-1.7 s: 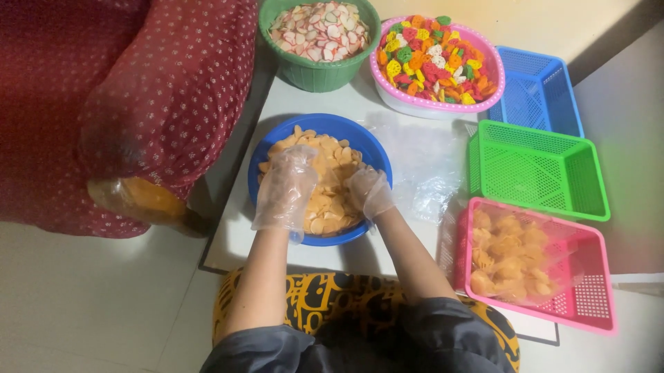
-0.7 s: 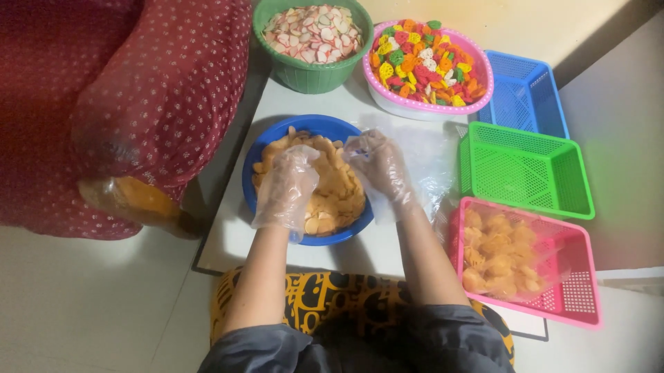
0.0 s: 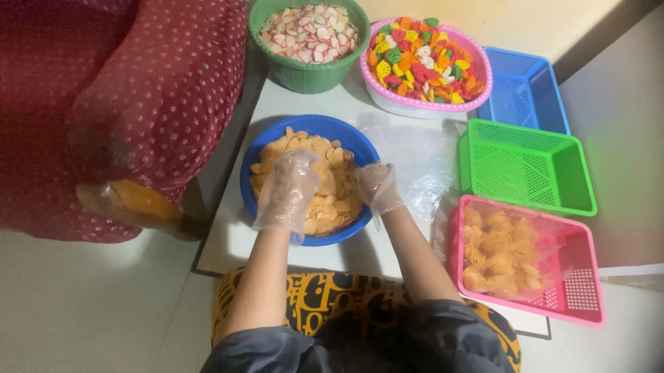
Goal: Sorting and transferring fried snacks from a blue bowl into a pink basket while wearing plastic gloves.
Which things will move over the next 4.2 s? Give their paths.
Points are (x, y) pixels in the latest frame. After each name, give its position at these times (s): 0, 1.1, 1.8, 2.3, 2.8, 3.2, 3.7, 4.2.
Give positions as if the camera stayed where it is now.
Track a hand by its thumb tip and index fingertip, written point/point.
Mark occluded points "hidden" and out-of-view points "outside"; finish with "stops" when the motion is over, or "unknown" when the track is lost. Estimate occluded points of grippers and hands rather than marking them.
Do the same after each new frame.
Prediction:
clear plastic bag of orange crackers: (314, 157) (313, 162) (321, 159) (318, 162) (320, 168) (316, 172) (297, 157) (284, 154)
left hand: (314, 163)/(318, 156) (314, 165)/(320, 155) (311, 173)/(317, 160) (311, 171)/(318, 164) (309, 225)/(301, 191) (312, 174)/(300, 153) (309, 169)/(283, 149) (301, 178)/(250, 160)
right hand: (359, 182)/(360, 183) (368, 194)/(368, 192) (334, 163)/(332, 149) (333, 175)/(330, 165) (343, 159)/(339, 152) (338, 168)/(336, 162) (358, 144)/(353, 134) (339, 194)/(341, 170)

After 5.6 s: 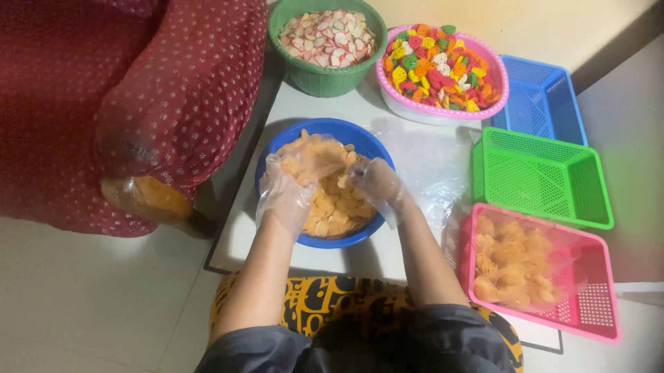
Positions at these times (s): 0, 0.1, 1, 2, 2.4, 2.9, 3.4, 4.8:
clear plastic bag of orange crackers: (312, 161) (316, 165) (301, 157) (308, 159) (324, 169) (334, 177) (320, 165) (338, 177)
left hand: (322, 184)/(286, 158) (323, 185)/(290, 159) (323, 176)/(292, 154) (316, 184)/(288, 159) (297, 157)/(295, 159) (311, 171)/(316, 170) (343, 189)/(308, 161) (333, 216)/(309, 175)
right hand: (347, 179)/(348, 176) (363, 156)/(363, 150) (365, 200)/(362, 202) (354, 207)/(352, 206) (367, 155)/(365, 144) (354, 149)/(357, 136) (355, 185)/(351, 177) (360, 156)/(353, 145)

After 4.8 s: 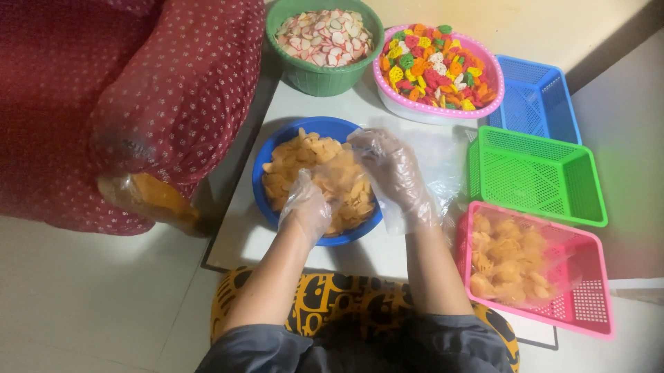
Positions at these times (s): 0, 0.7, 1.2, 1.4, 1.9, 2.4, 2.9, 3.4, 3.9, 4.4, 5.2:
clear plastic bag of orange crackers: (334, 175) (306, 157) (307, 156) (317, 165) (334, 180) (323, 172) (317, 167) (328, 174) (336, 181) (336, 180) (310, 158)
few orange crackers: hidden hidden hidden hidden hidden hidden hidden (373, 151) (352, 160) hidden hidden
left hand: (330, 214)/(306, 174) (321, 182)/(290, 162) (326, 183)/(293, 162) (322, 190)/(303, 168) (338, 193)/(324, 178) (336, 196)/(302, 177) (332, 189)/(300, 176) (333, 197)/(308, 176) (338, 209)/(310, 176) (338, 198)/(311, 171) (331, 174)/(302, 172)
right hand: (357, 154)/(350, 143) (353, 190)/(354, 175) (344, 200)/(342, 193) (343, 187)/(339, 187) (365, 143)/(369, 133) (356, 171)/(354, 164) (340, 192)/(340, 188) (372, 156)/(373, 147) (360, 163)/(349, 148) (364, 152)/(355, 142) (353, 195)/(351, 196)

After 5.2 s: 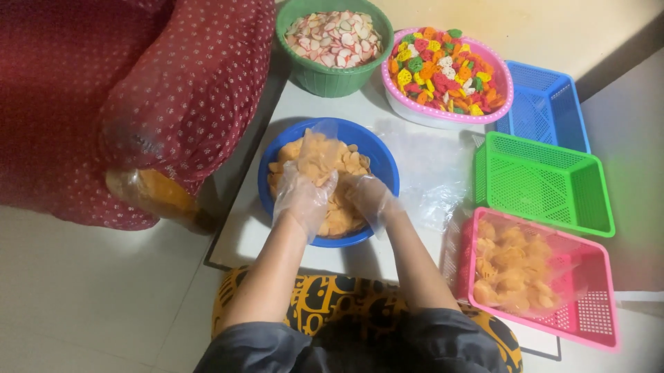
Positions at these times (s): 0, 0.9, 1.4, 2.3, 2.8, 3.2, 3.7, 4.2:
clear plastic bag of orange crackers: (317, 155) (328, 170) (329, 169) (320, 158) (332, 171) (338, 177) (331, 171) (314, 157)
left hand: (338, 172)/(308, 169) (340, 191)/(312, 168) (345, 190)/(315, 175) (337, 179)/(304, 166) (337, 192)/(314, 168) (338, 190)/(317, 175) (350, 192)/(320, 176) (335, 174)/(302, 165)
right hand: (358, 194)/(356, 195) (378, 150)/(375, 137) (378, 140)/(375, 128) (339, 196)/(338, 184) (379, 146)/(379, 136) (360, 157)/(352, 146) (381, 139)/(381, 127) (334, 202)/(341, 189)

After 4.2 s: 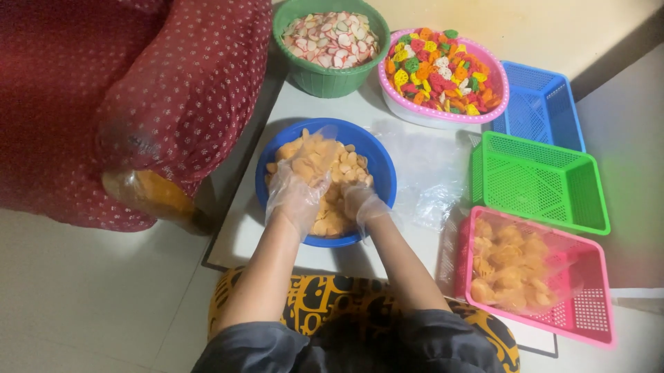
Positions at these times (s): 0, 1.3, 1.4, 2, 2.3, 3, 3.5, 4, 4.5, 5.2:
clear plastic bag of orange crackers: (313, 157) (335, 177) (334, 179) (314, 158) (313, 158) (327, 170) (340, 181) (327, 170) (310, 158) (314, 160)
left hand: (335, 175)/(301, 166) (348, 158)/(329, 171) (342, 162)/(332, 169) (345, 177)/(307, 159) (338, 177)/(299, 158) (342, 201)/(314, 174) (353, 194)/(332, 176) (350, 192)/(318, 175) (326, 178)/(303, 168) (331, 180)/(310, 170)
right hand: (332, 203)/(340, 189) (357, 149)/(364, 141) (349, 155)/(355, 147) (370, 190)/(365, 189) (329, 206)/(330, 188) (365, 168)/(364, 160) (359, 153)/(364, 148) (378, 144)/(377, 145) (333, 197)/(332, 195) (336, 205)/(342, 203)

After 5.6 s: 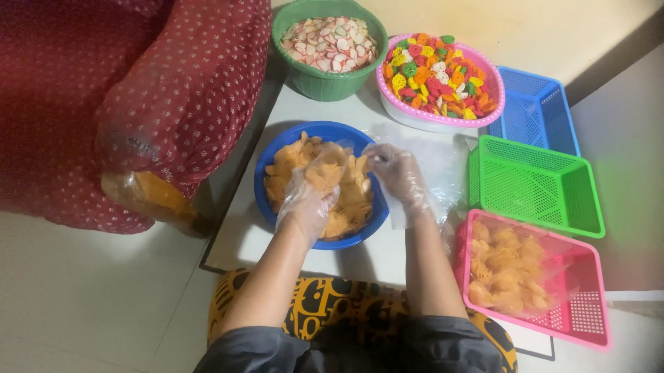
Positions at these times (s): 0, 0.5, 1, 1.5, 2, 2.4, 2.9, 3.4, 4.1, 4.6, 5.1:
clear plastic bag of orange crackers: (326, 171) (333, 181) (315, 162) (319, 164) (332, 177) (334, 179) (324, 166) (321, 167) (324, 168) (329, 178) (330, 172)
orange cracker: hidden hidden hidden hidden hidden hidden hidden hidden (352, 160) (367, 141) (379, 136)
left hand: (330, 190)/(319, 174) (329, 179)/(328, 169) (329, 183)/(310, 172) (331, 187)/(313, 178) (337, 189)/(308, 166) (331, 186)/(319, 176) (333, 191)/(311, 179) (332, 186)/(306, 168) (339, 192)/(309, 169) (346, 186)/(305, 166) (346, 197)/(321, 179)
right hand: (368, 165)/(363, 157) (353, 161)/(352, 152) (367, 206)/(367, 209) (361, 209)/(360, 209) (370, 159)/(369, 145) (366, 156)/(358, 146) (350, 198)/(345, 191) (349, 196)/(348, 195) (351, 174)/(352, 170) (365, 153)/(368, 147) (376, 150)/(376, 147)

